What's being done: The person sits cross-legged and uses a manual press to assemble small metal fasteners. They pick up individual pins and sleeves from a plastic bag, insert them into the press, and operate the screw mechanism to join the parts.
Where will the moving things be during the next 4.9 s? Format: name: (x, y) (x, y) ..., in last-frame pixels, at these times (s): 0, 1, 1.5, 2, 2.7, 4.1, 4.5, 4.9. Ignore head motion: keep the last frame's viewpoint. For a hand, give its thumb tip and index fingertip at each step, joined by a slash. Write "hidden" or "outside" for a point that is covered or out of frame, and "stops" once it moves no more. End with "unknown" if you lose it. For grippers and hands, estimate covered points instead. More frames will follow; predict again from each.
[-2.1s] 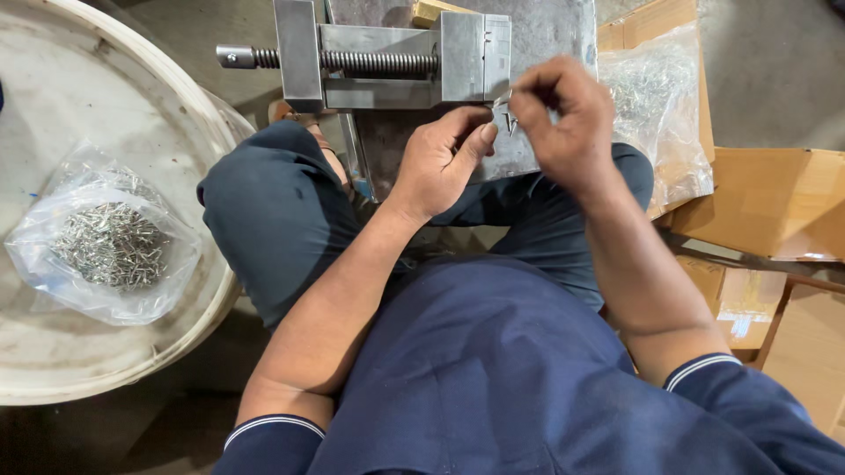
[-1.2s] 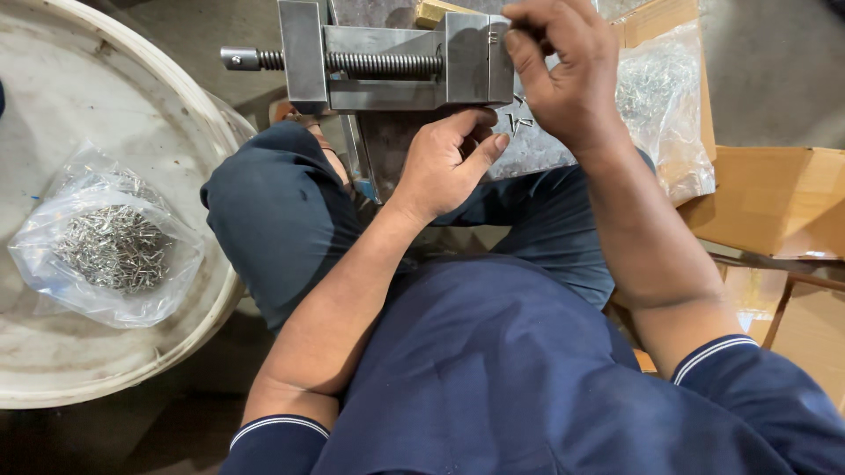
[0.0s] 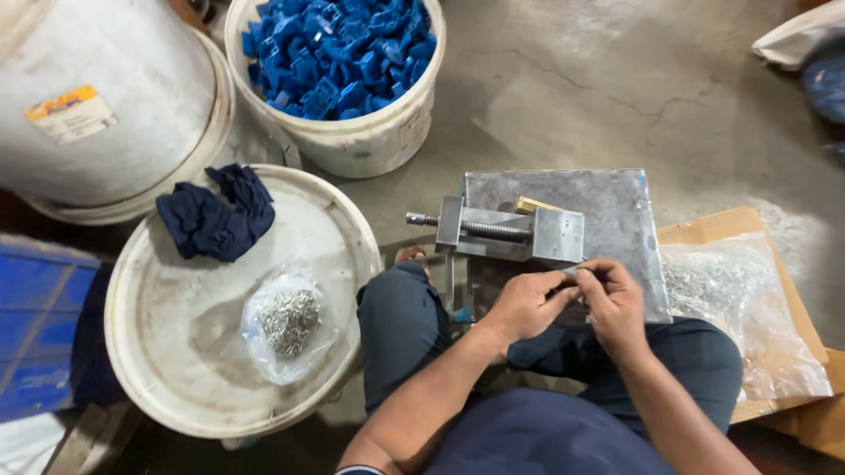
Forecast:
small metal pin: (573, 273) (557, 283) (572, 254) (589, 222) (580, 240) hidden hidden hidden
small metal pin: hidden hidden hidden hidden hidden (588, 286) (600, 219) (588, 216)
left hand: (575, 293)/(576, 283) (570, 295)/(572, 287) (577, 299)/(581, 290) (591, 291)/(585, 279) (591, 289)/(584, 273) (587, 289)/(582, 292) (594, 296)/(587, 282) (594, 295)/(590, 280)
right hand: (584, 276)/(582, 272) (569, 288)/(567, 286) (589, 294)/(594, 288) (600, 221)/(604, 219) (626, 235)/(626, 229) (594, 285)/(597, 282) (612, 223)/(616, 221) (602, 217)/(602, 212)

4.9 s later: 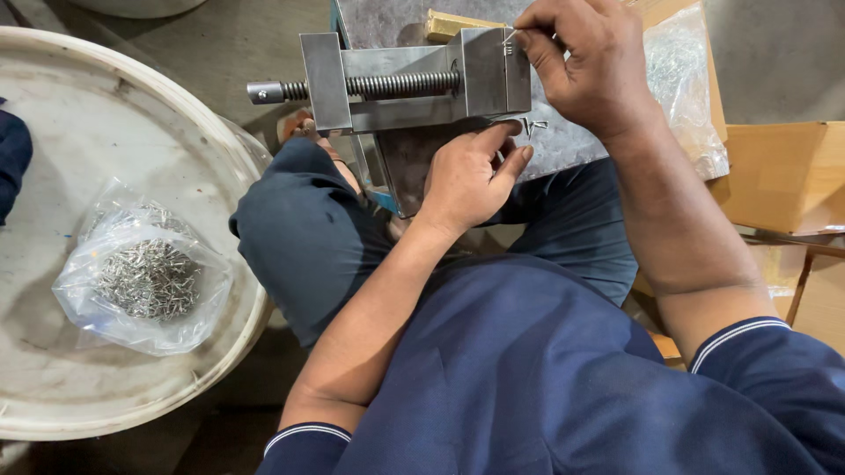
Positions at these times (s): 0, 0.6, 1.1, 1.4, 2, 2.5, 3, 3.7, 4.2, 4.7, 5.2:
small metal pin: (510, 36) (506, 52) hidden hidden hidden hidden hidden hidden hidden hidden hidden
small metal pin: hidden hidden (524, 121) (480, 136) (388, 168) (437, 149) (489, 129) (481, 44) (481, 45) hidden hidden
left hand: (526, 152)/(519, 130) (521, 148)/(515, 127) (506, 150)/(500, 130) (494, 167)/(482, 143) (370, 186)/(355, 171) (395, 173)/(381, 158) (488, 136)/(485, 132) (502, 137)/(494, 132) (502, 136)/(496, 132) (488, 127)/(483, 123) (491, 131)/(485, 128)
right hand: (531, 34)/(532, 27) (550, 51)/(549, 43) (538, 131)/(541, 120) (488, 147)/(493, 141) (400, 170)/(398, 158) (386, 171)/(384, 158) (492, 130)/(497, 125) (500, 43)/(502, 44) (515, 50)/(512, 39) (518, 121)/(520, 111) (525, 117)/(527, 106)

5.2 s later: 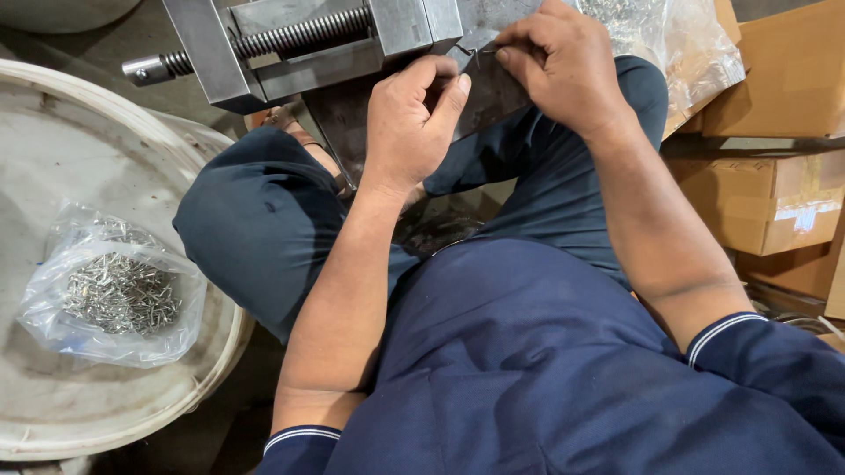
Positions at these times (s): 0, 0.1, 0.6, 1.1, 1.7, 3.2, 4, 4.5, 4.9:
small metal pin: (491, 50) (491, 50) (483, 69) (472, 66) outside hidden outside outside hidden
small metal pin: (472, 60) (472, 60) (472, 60) (472, 60) (472, 60) (475, 48) (470, 59) (471, 7) outside
left hand: (466, 80)/(459, 78) (467, 79)/(461, 78) (474, 78)/(467, 76) (463, 67)/(468, 75) (485, 78)/(473, 65) (465, 69)/(459, 63) (472, 74)/(471, 68) (471, 69)/(469, 65) (480, 76)/(470, 63)
right hand: (509, 57)/(509, 42) (506, 54)/(509, 44) (495, 65)/(505, 61) (478, 66)/(484, 58) outside (490, 58)/(488, 37) (478, 58)/(490, 51) (483, 9)/(490, 8) outside

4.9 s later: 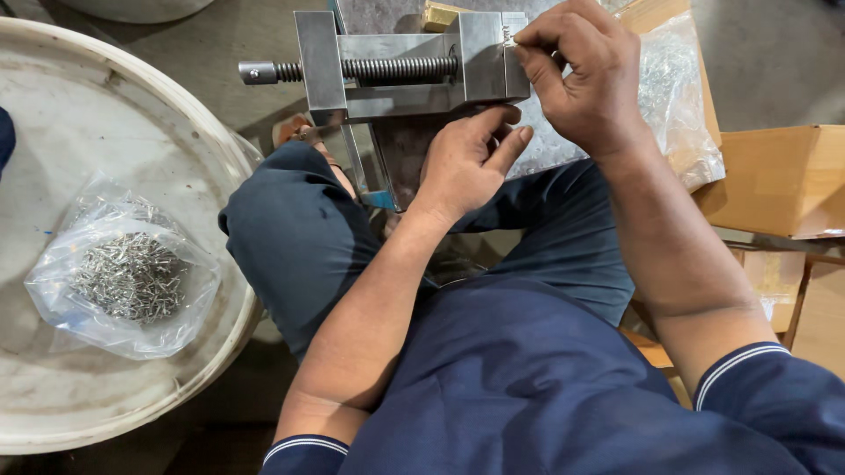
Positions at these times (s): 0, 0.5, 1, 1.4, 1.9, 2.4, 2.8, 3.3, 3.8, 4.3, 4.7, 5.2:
small metal pin: (518, 109) (518, 109) (518, 109) (518, 109) (518, 109) (518, 109) (518, 109) (516, 112) (515, 115) (534, 125) (535, 126) (522, 44)
left hand: (529, 133)/(517, 121) (531, 133)/(519, 119) (522, 142)/(516, 132) (518, 140)/(514, 136) (517, 140)/(512, 137) (524, 137)/(515, 128) (512, 130)/(507, 120) (514, 132)/(509, 118) (514, 129)/(507, 119) (524, 136)/(520, 126) (526, 130)/(526, 130) (537, 140)/(525, 123)
right hand: (529, 45)/(532, 46) (521, 48)/(522, 39) (504, 102)/(507, 56) (488, 116)/(504, 54) (485, 114)/(504, 48) (547, 88)/(551, 56) (532, 116)/(535, 104) (519, 121)/(528, 112) (509, 117)/(529, 112) (524, 120)/(540, 121) (540, 128)/(539, 128) (540, 47)/(544, 44)

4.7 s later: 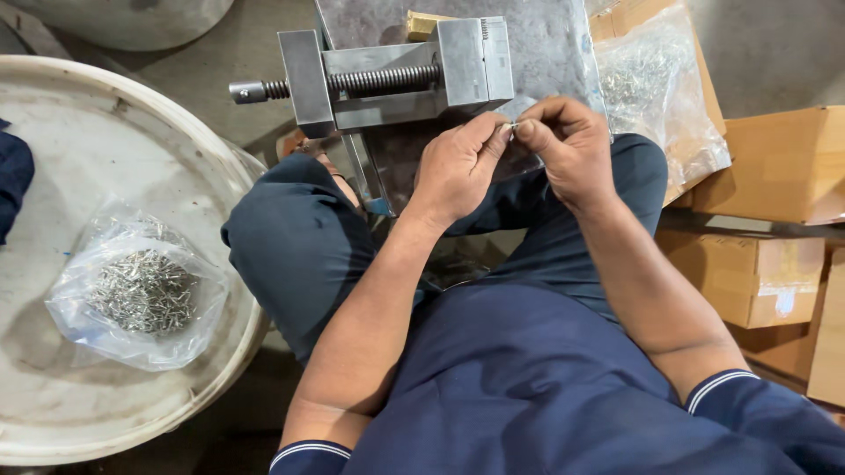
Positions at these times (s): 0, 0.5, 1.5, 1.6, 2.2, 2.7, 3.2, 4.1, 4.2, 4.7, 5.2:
small metal pin: (511, 127) (490, 47) hidden hidden hidden hidden hidden hidden hidden hidden hidden
small metal pin: hidden hidden (507, 123) (506, 127) (510, 135) (506, 139) (509, 139) (510, 143) stops
left hand: (508, 130)/(510, 130) (520, 139)/(509, 123) (495, 131)/(508, 131) (499, 135)/(509, 135) (499, 135)/(507, 140) (494, 130)/(504, 141) (497, 146)/(517, 144) (499, 140)/(515, 151) (497, 139)/(514, 148) (502, 146)/(513, 151) (504, 146)/(515, 153)
right hand: (525, 127)/(525, 126) (516, 47)/(519, 44) (518, 127)/(527, 121) (515, 130)/(526, 123) (518, 137)/(526, 131) (512, 139)/(522, 135) (518, 137)/(527, 133) (517, 142)/(521, 134) stops

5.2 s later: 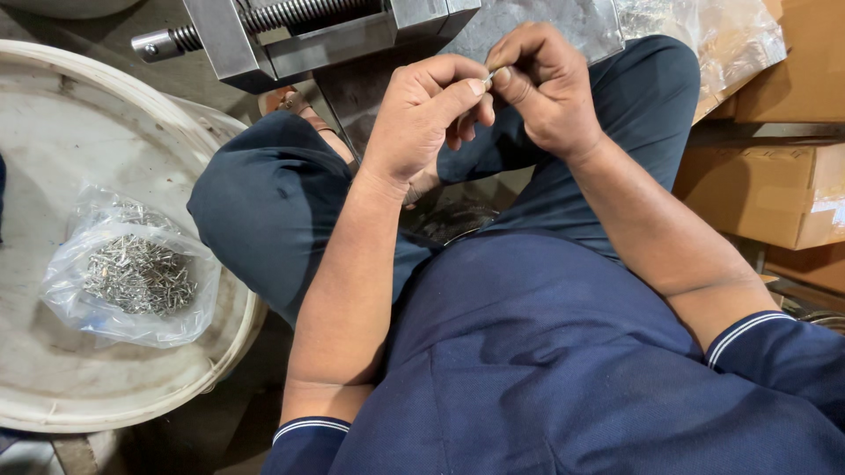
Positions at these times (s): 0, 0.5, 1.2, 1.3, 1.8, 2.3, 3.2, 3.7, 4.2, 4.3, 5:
small metal pin: (488, 78) (482, 79) (484, 84) (486, 86) (490, 94) (477, 90) (475, 97) (468, 95) (463, 89) (469, 78) outside
left hand: (478, 79)/(493, 86) (476, 80)/(486, 88) (477, 85)/(481, 101) (477, 90)/(481, 106) (484, 97)/(486, 109) (465, 93)/(455, 75) (468, 96)/(458, 77) (459, 102)/(462, 89) (420, 62)/(407, 49) (415, 57)/(399, 47) (456, 83)/(438, 57)
right hand: (496, 75)/(503, 66) (492, 75)/(498, 66) (491, 84)/(494, 77) (494, 87)/(495, 78) (500, 89)/(499, 81) (489, 86)/(488, 76) (483, 89)/(484, 83) (475, 95)/(479, 80) (474, 85)/(483, 81) (480, 74)/(486, 71) outside

